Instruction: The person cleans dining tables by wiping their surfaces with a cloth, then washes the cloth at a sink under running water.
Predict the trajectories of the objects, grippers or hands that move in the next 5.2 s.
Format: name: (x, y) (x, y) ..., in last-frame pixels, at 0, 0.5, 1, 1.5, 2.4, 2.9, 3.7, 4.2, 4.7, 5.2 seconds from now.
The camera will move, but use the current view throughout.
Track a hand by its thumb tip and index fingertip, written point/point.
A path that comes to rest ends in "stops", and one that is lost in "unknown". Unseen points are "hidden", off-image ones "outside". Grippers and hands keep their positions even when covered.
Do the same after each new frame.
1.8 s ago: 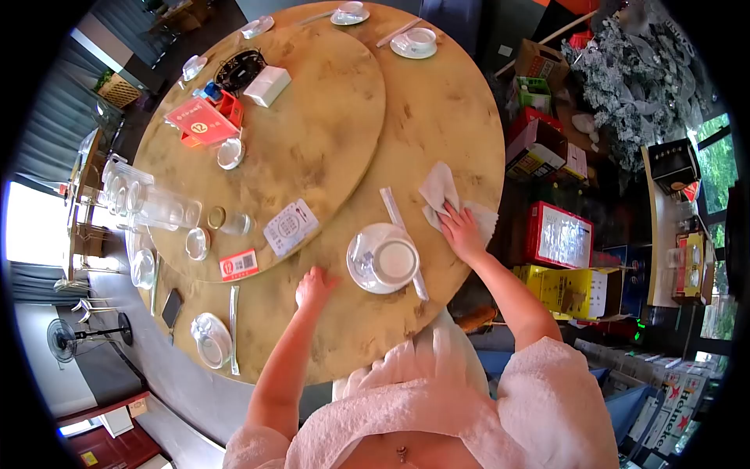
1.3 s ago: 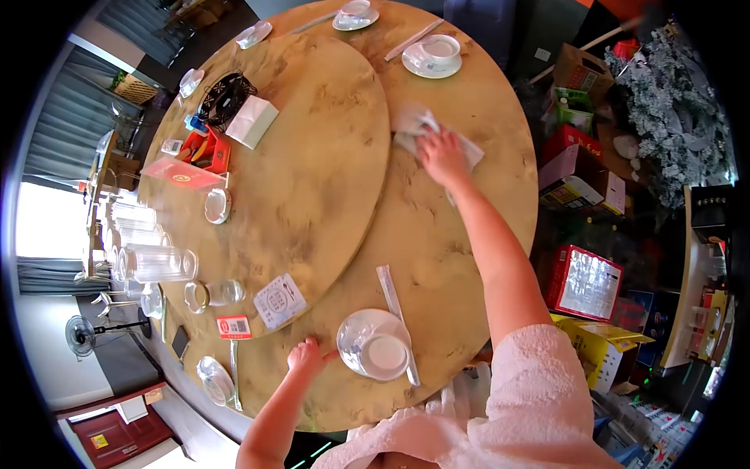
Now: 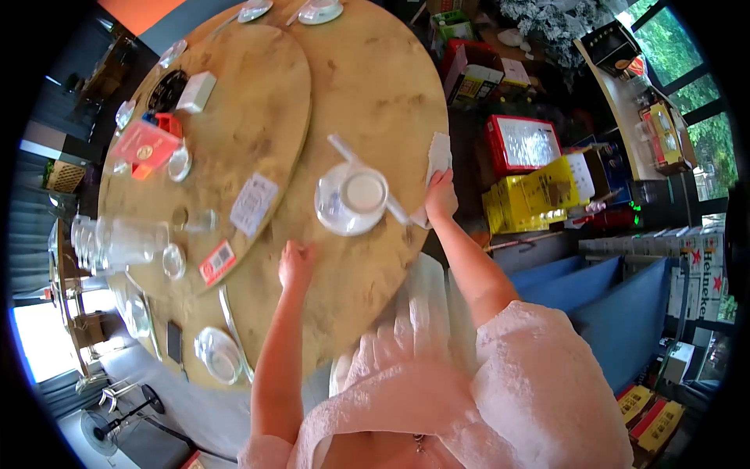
white cleaning cloth: (437, 170) (378, 300) (324, 350) (285, 346) (303, 346) (207, 392) (200, 399) (184, 409) (181, 450) outside
left hand: (318, 250)/(302, 251) (335, 389)/(334, 386) (317, 371)/(318, 374) (302, 390)/(304, 384) (271, 427)/(274, 424) (256, 445)/(259, 443) (226, 453)/(230, 452) outside outside outside
right hand: (437, 172)/(448, 169) (378, 297)/(390, 295) (323, 344)/(318, 351) (284, 341)/(275, 320) (314, 354)/(300, 343) (213, 396)/(201, 387) (201, 400)/(199, 398) (177, 408)/(180, 404) (178, 452)/(179, 449) outside

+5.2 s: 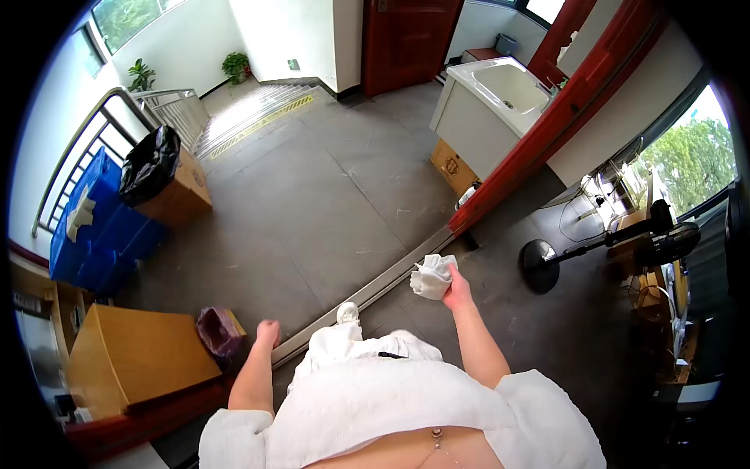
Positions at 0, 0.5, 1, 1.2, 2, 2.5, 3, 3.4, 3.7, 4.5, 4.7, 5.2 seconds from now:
white cleaning cloth: (431, 277) (447, 142) (507, 76) (535, 88) (525, 87) (527, 91) (530, 96) (523, 91) (521, 93) (514, 84) (518, 92) (525, 93)
left hand: (279, 323)/(280, 328) (332, 177)/(329, 182) (345, 90)/(343, 93) (398, 46)/(397, 48) (501, 51)/(500, 54) (539, 94)/(537, 100) (537, 101)/(532, 102) (535, 96)/(529, 98) (531, 101)/(528, 101) (534, 100)/(526, 104) (531, 94)/(529, 100) (532, 102)/(529, 103)
right hand: (452, 263)/(442, 262) (462, 132)/(455, 133) (525, 72)/(522, 74) (550, 88)/(548, 88) (540, 91)/(539, 94) (536, 95)/(539, 98) (541, 95)/(536, 102) (536, 98)/(531, 101) (536, 96)/(532, 100) (537, 90)/(531, 93) (532, 104)/(525, 105) (535, 93)/(530, 95)

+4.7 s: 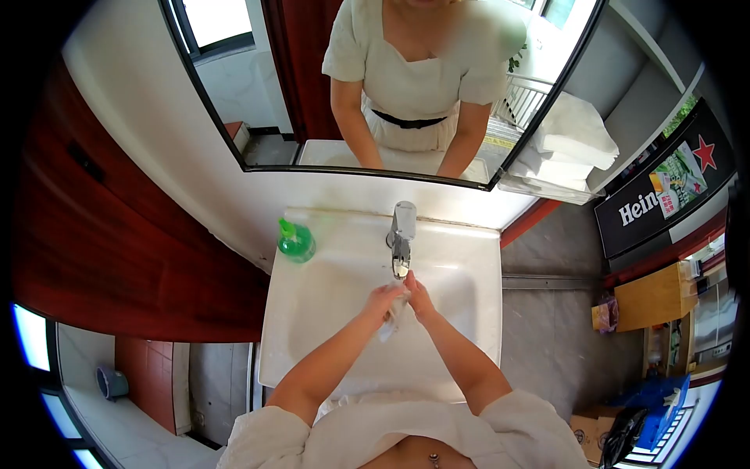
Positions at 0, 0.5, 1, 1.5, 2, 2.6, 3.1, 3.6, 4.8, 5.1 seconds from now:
white cleaning cloth: (394, 313) (389, 301) (383, 288) (410, 302) (379, 290) (399, 298) (385, 307) (401, 310) (415, 314) (398, 308)
left hand: (400, 286)/(401, 285) (383, 281)/(396, 283) (378, 276)/(381, 277) (407, 283)/(409, 292) (381, 300)/(381, 298) (397, 291)/(404, 289) (383, 279)/(385, 286) (402, 282)/(407, 290) (416, 288)/(421, 288) (388, 265)/(396, 273)
right hand: (407, 274)/(400, 287) (382, 283)/(386, 290) (378, 289)/(385, 288) (417, 282)/(418, 291) (370, 285)/(369, 281) (402, 279)/(408, 288) (388, 285)/(394, 289) (407, 277)/(409, 287) (416, 300)/(412, 300) (394, 290)/(391, 290)

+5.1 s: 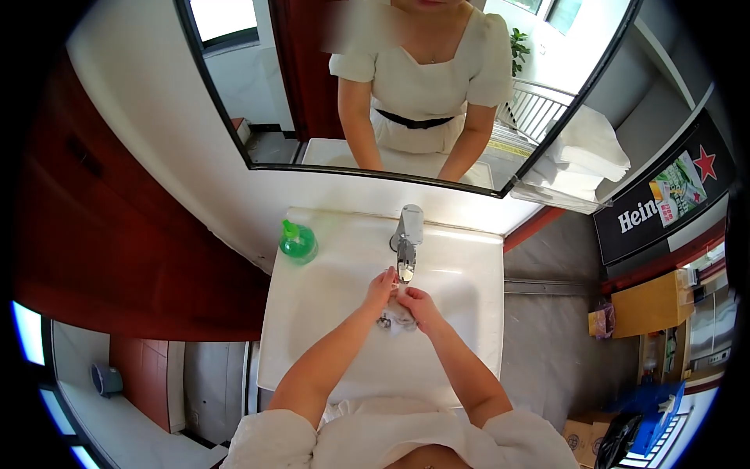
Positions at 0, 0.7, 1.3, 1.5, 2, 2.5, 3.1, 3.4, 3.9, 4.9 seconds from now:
white cleaning cloth: (401, 312) (397, 323) (393, 307) (385, 315) (395, 309) (392, 301) (393, 304) (403, 310) (390, 315) (394, 307)
left hand: (392, 268)/(400, 277) (391, 282)/(401, 286) (392, 287)/(396, 298) (379, 281)/(383, 291) (391, 284)/(392, 294) (406, 312)/(400, 305) (399, 308)/(396, 295) (397, 298)/(397, 290) (393, 307)/(389, 309) (396, 300)/(392, 298)
right hand: (398, 294)/(395, 293) (396, 281)/(401, 284) (390, 285)/(388, 291) (386, 292)/(388, 296) (396, 277)/(400, 280) (391, 284)/(389, 292) (395, 285)/(401, 289) (410, 288)/(411, 289) (385, 284)/(384, 289) (393, 281)/(388, 283)

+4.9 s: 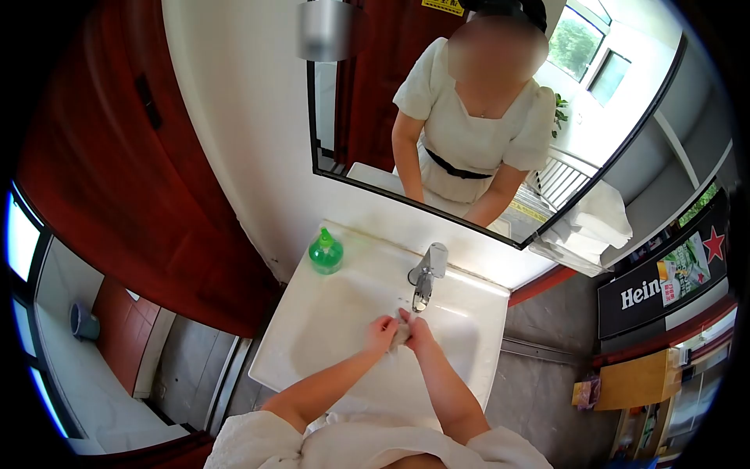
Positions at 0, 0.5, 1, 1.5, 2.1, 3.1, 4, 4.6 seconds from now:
white cleaning cloth: (400, 333) (405, 332) (416, 335) (397, 331) (412, 337) (405, 327) (422, 341) (400, 325)
left hand: (404, 326)/(400, 324) (404, 316)/(407, 322) (419, 328)/(410, 326) (389, 309)/(380, 305) (416, 332)/(409, 327) (407, 321)/(400, 316) (421, 318)/(417, 325) (384, 306)/(382, 305)
right hand: (404, 310)/(398, 311) (417, 310)/(419, 312) (415, 321)/(409, 332) (398, 318)/(392, 306) (413, 324)/(409, 329) (414, 321)/(411, 323) (445, 334)/(438, 339) (422, 309)/(413, 314)

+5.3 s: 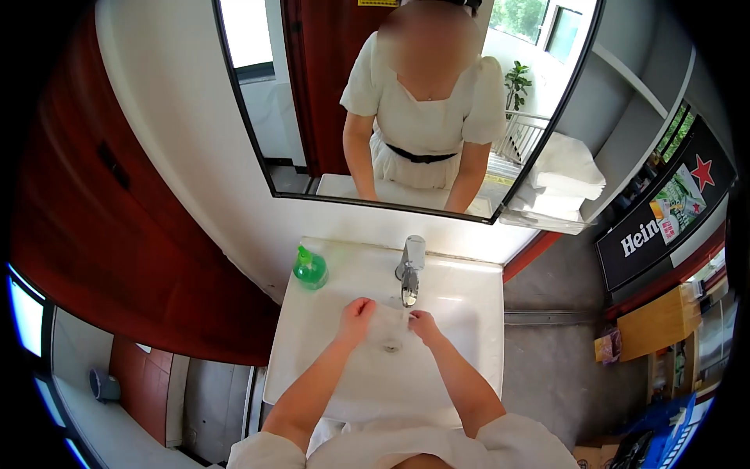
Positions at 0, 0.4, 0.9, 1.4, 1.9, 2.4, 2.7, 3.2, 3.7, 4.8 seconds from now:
white cleaning cloth: (388, 325) (365, 317) (431, 331) (430, 342) (392, 317) (401, 325) (392, 326) (417, 322) (397, 329) (397, 325)
left hand: (375, 304)/(375, 306) (336, 295)/(339, 297) (418, 307)/(420, 312) (446, 316)/(444, 320) (398, 328)/(401, 327) (396, 304)/(402, 304) (387, 309)/(392, 304) (400, 317)/(393, 315) (390, 312)/(394, 318) (400, 308)/(396, 304)
right hand: (404, 320)/(406, 316) (394, 306)/(389, 308) (443, 324)/(442, 320) (439, 338)/(441, 331) (388, 307)/(381, 311) (403, 304)/(395, 310) (395, 305)/(397, 303) (438, 306)/(434, 307) (406, 327)/(402, 316) (419, 284)/(422, 258)

